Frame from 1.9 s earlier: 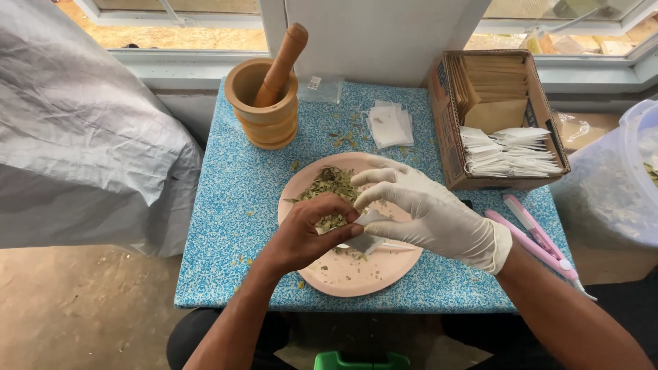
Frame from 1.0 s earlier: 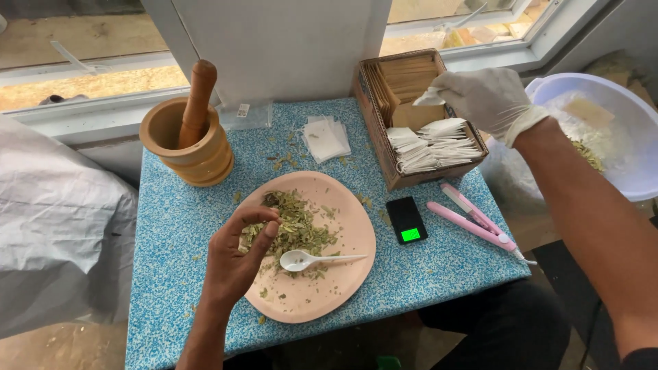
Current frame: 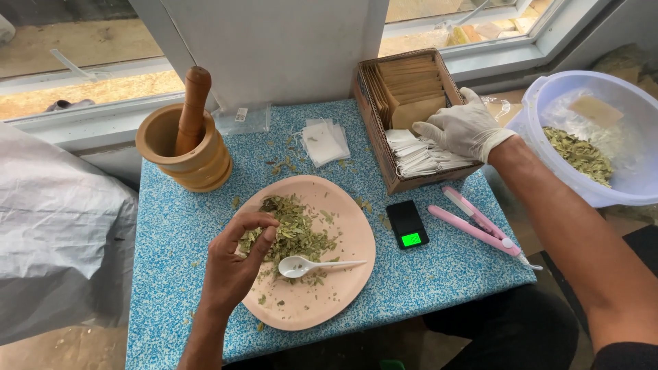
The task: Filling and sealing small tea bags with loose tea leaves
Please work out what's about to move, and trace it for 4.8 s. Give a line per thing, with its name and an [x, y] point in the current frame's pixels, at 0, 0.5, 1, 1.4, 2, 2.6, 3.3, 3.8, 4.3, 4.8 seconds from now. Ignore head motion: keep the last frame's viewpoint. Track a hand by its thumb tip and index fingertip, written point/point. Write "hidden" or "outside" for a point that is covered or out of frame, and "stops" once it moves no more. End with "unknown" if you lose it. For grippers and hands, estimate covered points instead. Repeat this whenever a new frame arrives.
white tea bag: hidden hidden hidden hidden hidden [317, 146] [316, 139] [295, 232] [277, 235] [283, 234]
left hand: [274, 232]/[275, 225] [271, 230]/[271, 222] [288, 228]/[291, 222] [272, 226]/[277, 220] [252, 228]/[250, 220] [236, 220]/[239, 217] [230, 222]/[232, 219] [290, 256]/[280, 217] [288, 240]/[281, 233] [300, 239]/[292, 231]
right hand: [414, 123]/[442, 144] [417, 125]/[443, 146] [416, 126]/[430, 137] [417, 126]/[428, 133] [426, 120]/[428, 121] [340, 153]/[334, 143] [331, 136]/[331, 131] [295, 216]/[287, 213] [317, 212]/[319, 205] [296, 244]/[294, 236]

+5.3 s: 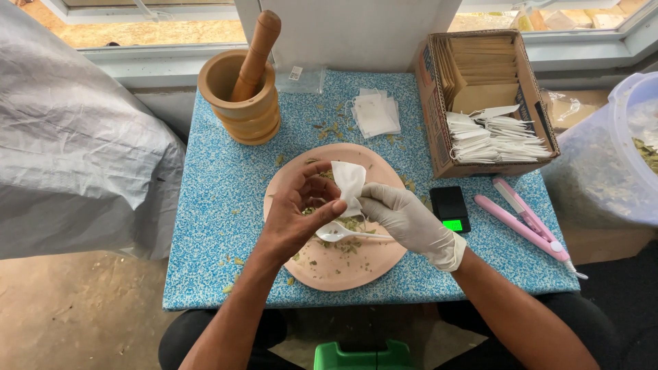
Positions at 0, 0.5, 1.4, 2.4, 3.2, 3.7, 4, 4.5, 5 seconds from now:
white tea bag: [349, 186] [331, 188] [353, 192] stops
left hand: [347, 207]/[330, 163] [328, 194]/[317, 151] [348, 195]/[342, 196] [340, 196]/[342, 194] [343, 199]/[344, 194] [345, 200]/[348, 189] [348, 204]/[349, 192] [350, 203]/[354, 194] [339, 195]/[345, 189]
right hand: [356, 203]/[348, 201] [372, 184]/[359, 174] [364, 194]/[362, 182] [359, 207]/[361, 189] [373, 195]/[365, 188] [359, 209]/[356, 196] [361, 205]/[357, 200] [362, 205]/[368, 199] [365, 210]/[368, 182]

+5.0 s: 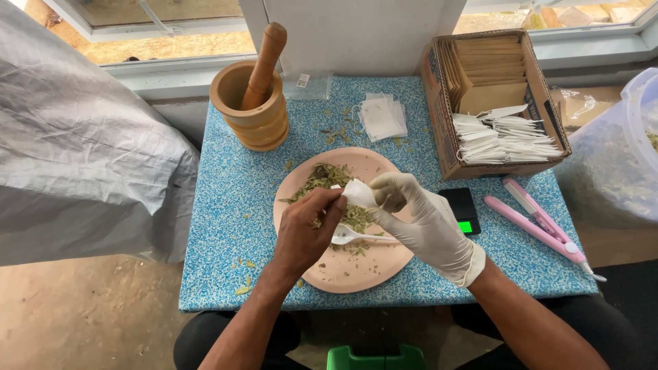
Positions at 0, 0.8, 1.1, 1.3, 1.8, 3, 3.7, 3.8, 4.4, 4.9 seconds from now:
white tea bag: [358, 194] [352, 214] [357, 220] [354, 218] [350, 220] [295, 203] [287, 211] [286, 211] [303, 215] [317, 215]
white plastic spoon: [357, 235] [357, 235] [357, 235] [357, 235] [357, 235] [350, 236] [375, 211] [391, 206] [377, 197] [363, 204]
left hand: [344, 199]/[349, 193] [338, 204]/[352, 213] [345, 207]/[355, 221] [342, 205]/[350, 212] [360, 233]/[362, 201] [307, 214]/[303, 189] [288, 222]/[294, 198] [285, 221]/[292, 198] [291, 225]/[304, 203] [309, 225]/[320, 203]
right hand: [369, 213]/[372, 186] [369, 221]/[359, 205] [369, 220]/[360, 213] [376, 222]/[366, 216] [379, 218]/[368, 214] [366, 239]/[370, 229] [398, 207]/[402, 208] [412, 199]/[416, 199] [397, 190]/[400, 195] [379, 201]/[379, 203]

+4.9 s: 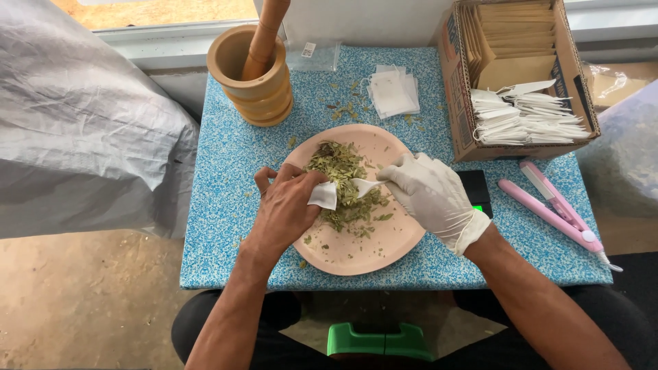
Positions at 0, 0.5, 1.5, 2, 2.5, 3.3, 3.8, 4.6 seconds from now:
white tea bag: [322, 195] [324, 196] [344, 207] [344, 210] [343, 198] [335, 197] [312, 182] [306, 195]
white plastic spoon: [371, 185] [392, 180] [386, 193] [381, 189] [381, 178] [379, 158] [413, 203] [365, 189]
left hand: [313, 206]/[325, 183] [320, 210]/[326, 183] [341, 228]/[348, 189] [343, 229]/[354, 187] [342, 217]/[350, 176] [357, 209]/[350, 165] [333, 187]/[308, 132] [321, 207]/[313, 138]
right hand: [388, 183]/[387, 185] [413, 177]/[407, 173] [401, 189]/[392, 188] [402, 187]/[392, 191] [405, 182]/[394, 183] [416, 171]/[405, 170] [438, 195]/[437, 198] [388, 192]/[384, 186]

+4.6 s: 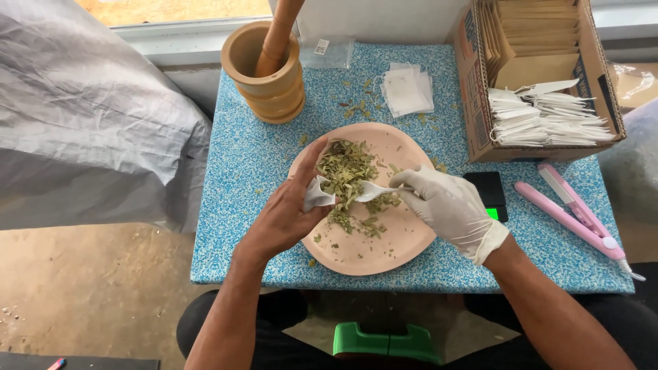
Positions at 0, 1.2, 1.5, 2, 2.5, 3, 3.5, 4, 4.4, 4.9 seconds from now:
white tea bag: [318, 194] [358, 196] [355, 196] [339, 188] [350, 195] [383, 178] [381, 184] [383, 192] [384, 202] [365, 183]
white plastic spoon: [378, 190] [382, 171] [377, 172] [394, 165] [376, 219] stops
left hand: [333, 206]/[326, 137] [377, 205]/[335, 131] [376, 203]/[328, 130] [367, 190]/[306, 118] [369, 207]/[316, 136] [366, 189]/[355, 138] [364, 184]/[369, 172] [364, 184]/[369, 179] [369, 186]/[372, 183] [344, 174]/[344, 168]
right hand: [400, 192]/[396, 186] [422, 174]/[411, 174] [422, 174]/[408, 174] [432, 172]/[423, 167] [374, 212]/[380, 176] [409, 180]/[402, 174] [402, 185]/[397, 183] [412, 174]/[391, 159] [403, 187]/[384, 180] [378, 209]/[381, 187]

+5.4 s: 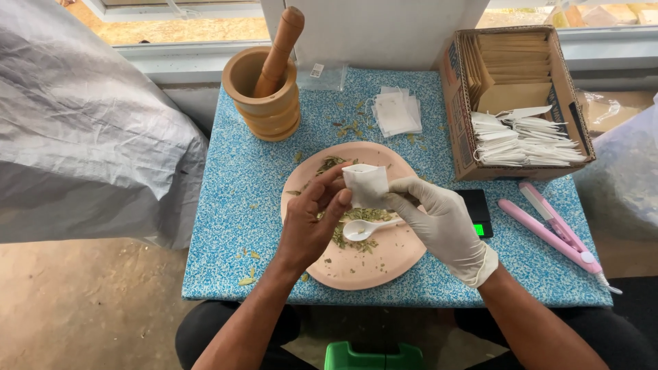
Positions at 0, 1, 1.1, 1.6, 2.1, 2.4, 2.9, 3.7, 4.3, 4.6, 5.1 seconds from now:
white tea bag: [366, 185] [372, 191] [368, 190] [371, 194] [372, 197] [360, 186] [369, 191] [371, 188] [460, 198] [468, 200] [468, 200]
left hand: [348, 193]/[347, 165] [358, 198]/[357, 189] [354, 195]/[350, 183] [356, 196]/[354, 189] [359, 199]/[356, 195] [339, 184]/[343, 179] [355, 193]/[353, 189] [349, 192]/[352, 191] [303, 169]/[303, 149] [303, 168]/[302, 150] [314, 171]/[324, 170]
right hand: [389, 194]/[380, 190] [373, 201]/[371, 186] [376, 201]/[374, 191] [381, 201]/[380, 174] [383, 201]/[381, 185] [378, 202]/[400, 147] [385, 190]/[381, 190] [382, 208]/[382, 187] [475, 211]/[480, 200] [620, 147]/[583, 152] [533, 112]/[515, 119]

